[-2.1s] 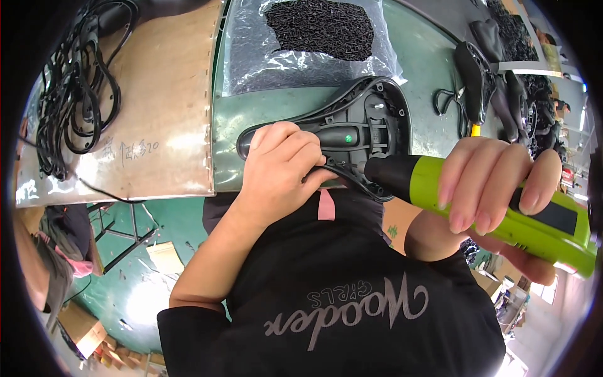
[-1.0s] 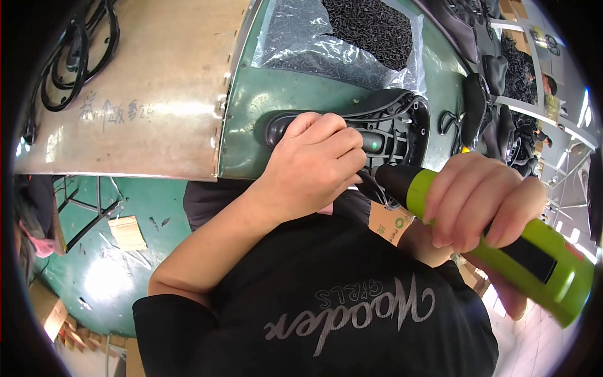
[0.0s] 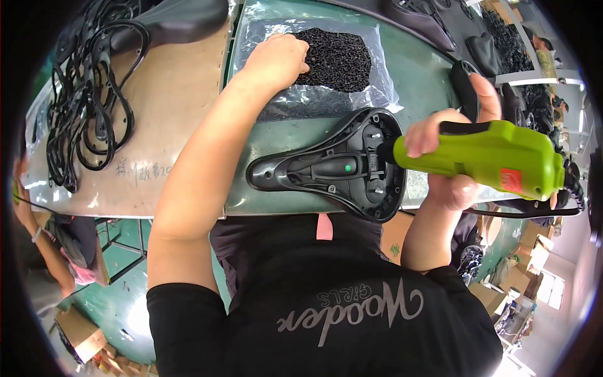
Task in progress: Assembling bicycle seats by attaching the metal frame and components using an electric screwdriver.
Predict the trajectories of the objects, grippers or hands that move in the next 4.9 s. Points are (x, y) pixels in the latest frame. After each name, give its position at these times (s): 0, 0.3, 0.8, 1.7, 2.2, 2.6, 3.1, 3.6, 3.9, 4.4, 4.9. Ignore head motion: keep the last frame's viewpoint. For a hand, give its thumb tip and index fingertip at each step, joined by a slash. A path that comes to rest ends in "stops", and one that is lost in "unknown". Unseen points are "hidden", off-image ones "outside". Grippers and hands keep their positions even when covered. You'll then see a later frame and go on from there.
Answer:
green electric screwdriver: (476, 156) (486, 171) (490, 168) (469, 182) (479, 164) (460, 149) (435, 150) (397, 149) (393, 146) (497, 158) (493, 164)
small black screw: hidden hidden (338, 57) (334, 151) hidden hidden hidden hidden hidden hidden hidden
left hand: (306, 62)/(297, 55) (310, 52)/(303, 48) (330, 58)/(339, 59) (329, 142)/(327, 121) (317, 154)/(316, 126) (317, 151)/(320, 136) (318, 152)/(324, 136) (315, 155)/(324, 139) (318, 151)/(324, 139) (321, 131)/(320, 120) (300, 70)/(294, 64)
right hand: (477, 198)/(468, 75) (492, 219)/(482, 126) (548, 206)/(538, 141) (533, 271)/(544, 203) (547, 246)/(539, 153) (530, 249)/(514, 132) (497, 246)/(454, 125) (454, 264)/(372, 145) (457, 266)/(367, 142) (525, 247)/(509, 148) (498, 208)/(477, 91)

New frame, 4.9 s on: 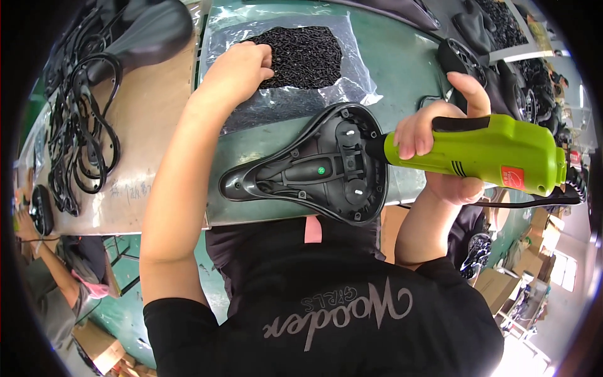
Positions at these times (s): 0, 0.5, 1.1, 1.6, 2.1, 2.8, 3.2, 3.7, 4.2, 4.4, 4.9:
green electric screwdriver: (476, 153) (485, 154) (486, 165) (469, 210) (499, 154) (475, 132) (459, 133) (452, 128) (473, 175) (478, 198) (492, 195)
black bicycle saddle: (318, 171) (318, 171) (318, 171) (318, 171) (322, 174) (336, 197) (335, 202) (335, 200) stops
small black screw: hidden (272, 49) (354, 145) (361, 140) (379, 115) (371, 141) hidden hidden hidden hidden hidden
left hand: (266, 73)/(259, 68) (273, 45)/(273, 50) (350, 126)/(351, 153) (339, 124)/(348, 142) (330, 129)/(323, 108) (341, 153)/(341, 144) (344, 154)/(342, 142) (343, 154)/(341, 143) (343, 156)/(342, 142) (343, 158)/(337, 144) (340, 160)/(336, 147)
right hand: (484, 209)/(448, 64) (539, 197)/(522, 124) (552, 221)/(549, 161) (512, 291)/(530, 236) (552, 212)/(553, 149) (537, 204)/(496, 109) (519, 211)/(470, 117) (510, 196)/(449, 123) (489, 241)/(453, 193) (472, 247)/(448, 224) (519, 255)/(500, 225)

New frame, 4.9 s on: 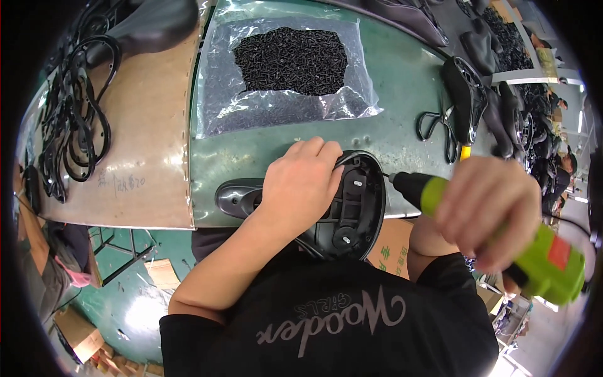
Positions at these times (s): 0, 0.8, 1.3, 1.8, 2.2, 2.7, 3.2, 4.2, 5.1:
green electric screwdriver: (490, 226) (484, 203) (495, 217) (486, 215) (471, 251) (496, 190) (487, 146) (471, 194) (486, 210)
black bicycle saddle: (328, 209) (341, 208) (341, 208) (341, 208) (341, 208) (341, 208) (341, 208) (324, 196) (332, 208)
small black screw: hidden hidden hidden (367, 183) (384, 180) (388, 178) (386, 170) hidden hidden
left hand: (337, 171)/(335, 157) (284, 72)/(281, 67) (351, 152)/(353, 171) (362, 165)/(364, 187) (364, 159)/(367, 165) (295, 82)/(288, 75) (313, 93)/(308, 90) (341, 198)/(347, 192) (364, 192)/(365, 200)
right hand: (509, 287)/(495, 257) (458, 233)/(456, 130) (547, 266)/(552, 212) (538, 272)/(546, 215) (501, 328)/(524, 278) (526, 247)/(508, 164) (529, 193)/(482, 114) (480, 262)/(458, 180) (547, 253)/(542, 202)

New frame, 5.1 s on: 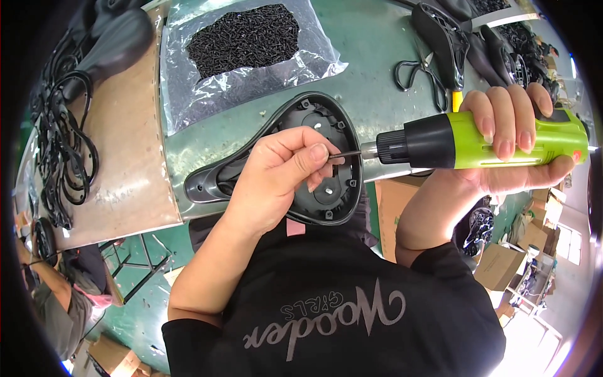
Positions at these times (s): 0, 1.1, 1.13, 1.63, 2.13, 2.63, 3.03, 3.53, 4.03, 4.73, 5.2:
green electric screwdriver: (481, 139) (460, 167) (461, 159) (452, 186) (442, 208) (473, 197) (480, 156) (471, 144) (474, 191) (446, 240) (472, 218)
black bicycle saddle: (297, 170) (288, 167) (289, 168) (287, 170) (288, 168) (290, 145) stops
small black screw: (332, 156) (350, 184) (351, 183) (350, 183) hidden hidden hidden hidden hidden hidden hidden
small black screw: hidden hidden hidden hidden hidden hidden hidden hidden (311, 184) (309, 184) (346, 197)
left hand: (326, 145)/(334, 156) (312, 232)/(313, 217) (313, 231)/(312, 217) (314, 231)/(312, 218) (311, 229)/(309, 217) (319, 210)/(317, 195) (257, 64)/(255, 51) (236, 32)/(234, 32) (301, 153)/(315, 186) (298, 149)/(312, 175) (312, 201)/(318, 182)
right hand: (569, 184)/(547, 116) (523, 216)/(483, 143) (527, 191)/(482, 127) (522, 228)/(495, 169) (489, 268)/(446, 217) (503, 262)/(483, 229) (510, 223)/(488, 123) (493, 206)/(452, 105) (561, 251)/(559, 189) (497, 337)/(522, 286) (529, 283)/(524, 202)

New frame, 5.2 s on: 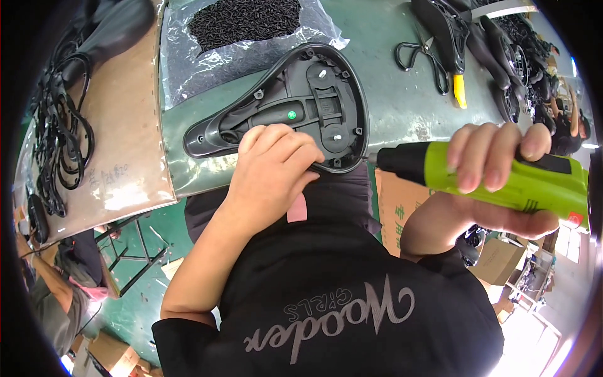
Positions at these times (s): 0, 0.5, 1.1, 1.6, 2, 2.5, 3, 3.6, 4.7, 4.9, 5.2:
green electric screwdriver: (485, 177) (469, 195) (442, 188) (462, 241) (463, 257) (484, 217) (494, 227) (447, 50) (442, 50) (449, 51) (439, 39)
black bicycle saddle: (291, 114) (292, 117) (295, 122) (301, 118) (287, 118) (282, 117) outside outside stops
left hand: (313, 175)/(320, 152) (315, 175)/(313, 165) (316, 174)/(316, 167) (316, 177)/(314, 168) (308, 173)/(313, 160) (255, 121)/(247, 98) outside (555, 232)/(547, 207) outside outside outside
right hand: (549, 247)/(537, 153) (510, 290)/(505, 191) (465, 310)/(441, 200) (418, 294)/(393, 220) (449, 298)/(405, 261) (476, 276)/(437, 231) (483, 283)/(449, 241) (444, 75)/(411, 31) (451, 62)/(418, 39) (461, 68)/(423, 40) (455, 56)/(417, 34)

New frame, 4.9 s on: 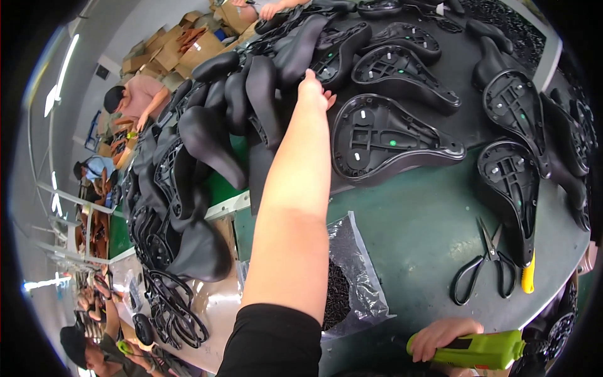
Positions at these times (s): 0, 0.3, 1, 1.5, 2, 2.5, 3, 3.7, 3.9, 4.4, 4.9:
green electric screwdriver: (466, 350) (460, 339) (455, 320) (461, 369) (448, 374) (447, 373) (442, 373) outside outside outside outside
black bicycle saddle: (337, 57) (338, 54) (256, 188) (329, 372) (332, 370) (332, 370) (332, 370) (331, 369) (339, 363) (345, 362) (367, 355)
black plastic saddle rim frame: hidden hidden hidden hidden (159, 278) (150, 270) (120, 288) (321, 365) (327, 364) (330, 367) (345, 368)
left hand: (311, 67)/(318, 82) (325, 68)/(326, 74) (203, 153)/(222, 132) (373, 349)/(383, 337) (174, 289)/(156, 286) (155, 288)/(143, 274) (108, 322)/(104, 311) outside/(261, 362) (292, 376)/(277, 360) outside/(287, 366) (317, 375)/(306, 367)
right hand: outside/(444, 342) (454, 375)/(439, 336) (463, 330)/(447, 298) outside/(460, 342) outside/(445, 348) outside/(443, 346) outside/(440, 345) outside/(444, 346) outside/(444, 346) outside/(474, 364) unknown

